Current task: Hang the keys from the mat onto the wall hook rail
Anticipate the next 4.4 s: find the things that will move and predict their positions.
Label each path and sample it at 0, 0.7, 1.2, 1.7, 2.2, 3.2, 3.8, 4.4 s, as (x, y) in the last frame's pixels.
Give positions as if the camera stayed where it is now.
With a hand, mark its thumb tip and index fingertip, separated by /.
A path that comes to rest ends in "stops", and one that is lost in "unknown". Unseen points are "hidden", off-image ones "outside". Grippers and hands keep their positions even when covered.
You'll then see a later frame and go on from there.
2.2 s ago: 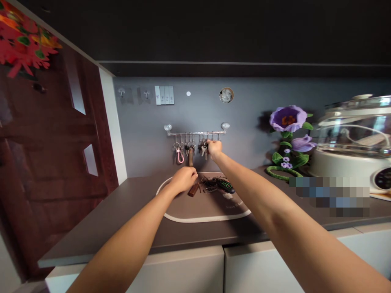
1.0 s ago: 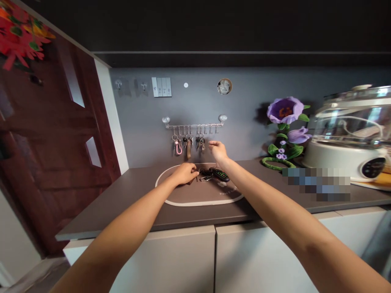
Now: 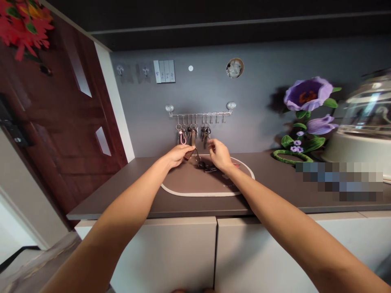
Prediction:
keys with dark brown leather strap: (195, 156) (190, 144) (191, 145) (207, 147) (210, 152) (218, 137) (213, 132) (214, 134)
left hand: (196, 147)/(195, 150) (185, 133)/(193, 135) (188, 134)/(197, 136) (192, 142)/(196, 145) (207, 156)/(206, 153) (201, 161)/(201, 164) stops
right hand: (212, 149)/(206, 143) (203, 147)/(200, 144) (202, 145)/(201, 146) (209, 139)/(209, 141) (212, 137)/(212, 139) (220, 124)/(220, 125) (216, 121)/(215, 122) (216, 126)/(215, 127)

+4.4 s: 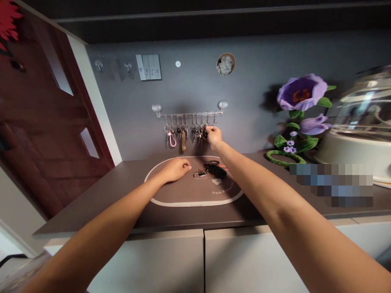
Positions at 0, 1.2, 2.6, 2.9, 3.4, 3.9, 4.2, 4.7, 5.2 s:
black car fob keys with red tag: (214, 170) (214, 170) (205, 168) (197, 163) (197, 160) (198, 159) (200, 158) (210, 152) (208, 155)
left hand: (191, 167)/(191, 169) (205, 168)/(204, 169) (192, 157)/(194, 157) (187, 152)/(190, 150) (186, 148)/(189, 143) (185, 148)/(189, 141) (186, 147)/(188, 140) (193, 155)/(196, 147) (200, 155)/(200, 156)
right hand: (207, 126)/(205, 128) (217, 152)/(214, 149) (213, 156)/(210, 154) (211, 157)/(208, 155) (203, 158)/(200, 156) (204, 155)/(201, 158) (203, 156)/(203, 157) (215, 143)/(214, 146) (212, 145)/(210, 149)

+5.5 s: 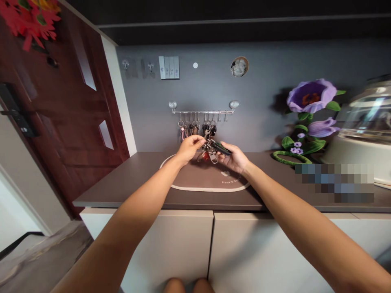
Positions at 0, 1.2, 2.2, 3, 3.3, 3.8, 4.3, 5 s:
black car fob keys with red tag: (215, 149) (211, 157) (220, 130) (219, 134) stops
small key with thin red tag: hidden hidden (234, 162) (234, 162) (234, 162) (234, 162) (232, 160) (225, 164)
left hand: (205, 141)/(205, 141) (211, 143)/(211, 144) (210, 149)/(210, 150) (208, 150)/(209, 153) (210, 153)/(210, 155) (213, 157)/(214, 158) (213, 161)/(215, 161) (212, 162)/(214, 160)
right hand: (221, 143)/(219, 146) (216, 145)/(214, 146) (225, 117)/(223, 122) (225, 122)/(221, 126) (224, 126)/(221, 126) (228, 139)/(229, 133) (228, 159)/(227, 155) (225, 165)/(219, 164)

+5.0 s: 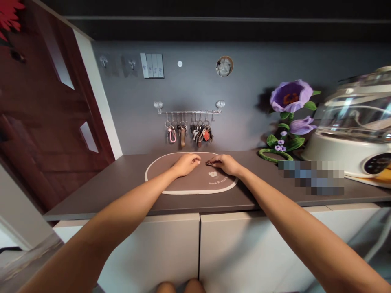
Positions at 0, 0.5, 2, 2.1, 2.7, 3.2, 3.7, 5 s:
small key with thin red tag: (212, 164) (205, 159) (205, 157) (205, 155) (217, 127) (215, 127) (214, 131) (213, 126)
left hand: (200, 162)/(202, 160) (201, 162)/(204, 158) (203, 154)/(204, 151) (203, 153)/(204, 149) (199, 154)/(201, 158) (198, 153)/(198, 159) (196, 154)/(197, 156) (171, 148)/(161, 134)
right hand: (213, 164)/(207, 164) (207, 162)/(203, 160) (207, 152)/(207, 155) (208, 150)/(208, 152) (219, 121)/(219, 122) (217, 124)/(216, 123) (218, 129)/(216, 128) (213, 142)/(212, 138)

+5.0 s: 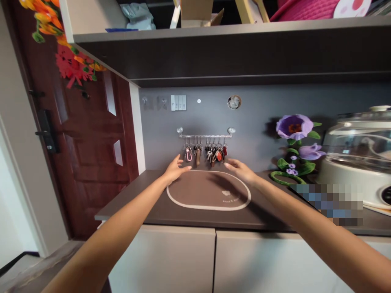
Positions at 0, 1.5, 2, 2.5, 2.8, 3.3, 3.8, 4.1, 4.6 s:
keys with pink loop strap: (188, 154) (198, 143) (198, 139) (200, 144) (196, 174) (188, 178) stops
keys with tan strap: (198, 155) (206, 148) (206, 144) (205, 151) (198, 183) (189, 187) stops
silver and black key bunch: (208, 153) hidden hidden hidden (204, 175) (199, 181) stops
keys with dark brown leather strap: (214, 155) hidden (210, 142) (209, 149) (204, 183) (206, 185) (206, 185) hidden hidden
black car fob keys with red tag: (219, 155) hidden (212, 138) (212, 144) (213, 177) (226, 186) (229, 185) stops
small key with thin red tag: (225, 151) hidden (216, 136) (217, 141) (219, 153) (224, 175) (232, 181) stops
left hand: (190, 168)/(181, 155) (193, 141)/(195, 139) (197, 137)/(200, 132) (196, 137)/(196, 138) (194, 169)/(193, 167) (189, 177)/(188, 175) (196, 167)/(191, 166) (185, 160)/(182, 178) (179, 165)/(179, 182)

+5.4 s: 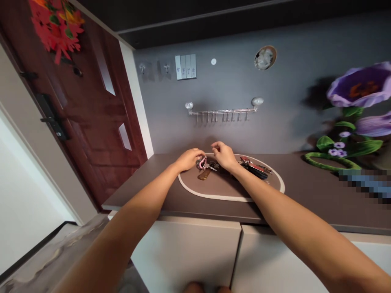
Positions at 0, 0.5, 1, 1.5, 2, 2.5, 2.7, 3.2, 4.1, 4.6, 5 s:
keys with pink loop strap: (202, 164) (203, 164) (201, 153) (197, 147) (196, 143) (197, 143) (199, 145) (202, 159) (193, 144) (192, 129) (191, 133)
left hand: (201, 159)/(205, 157) (202, 163)/(206, 164) (200, 152)/(202, 153) (198, 143)/(196, 144) (192, 137)/(192, 140) (189, 139)/(188, 140) (193, 146)/(192, 143) (204, 146)/(205, 145) (193, 135)/(193, 137) (182, 139)/(185, 142) (182, 140)/(187, 142)
right hand: (214, 150)/(211, 147) (214, 153)/(210, 151) (214, 153)/(209, 151) (212, 154)/(207, 151) (204, 154)/(200, 151) (207, 145)/(206, 147) (211, 142)/(210, 144) (208, 144)/(207, 147) (199, 133)/(200, 137) (200, 121)/(199, 122) (200, 125)/(198, 126)

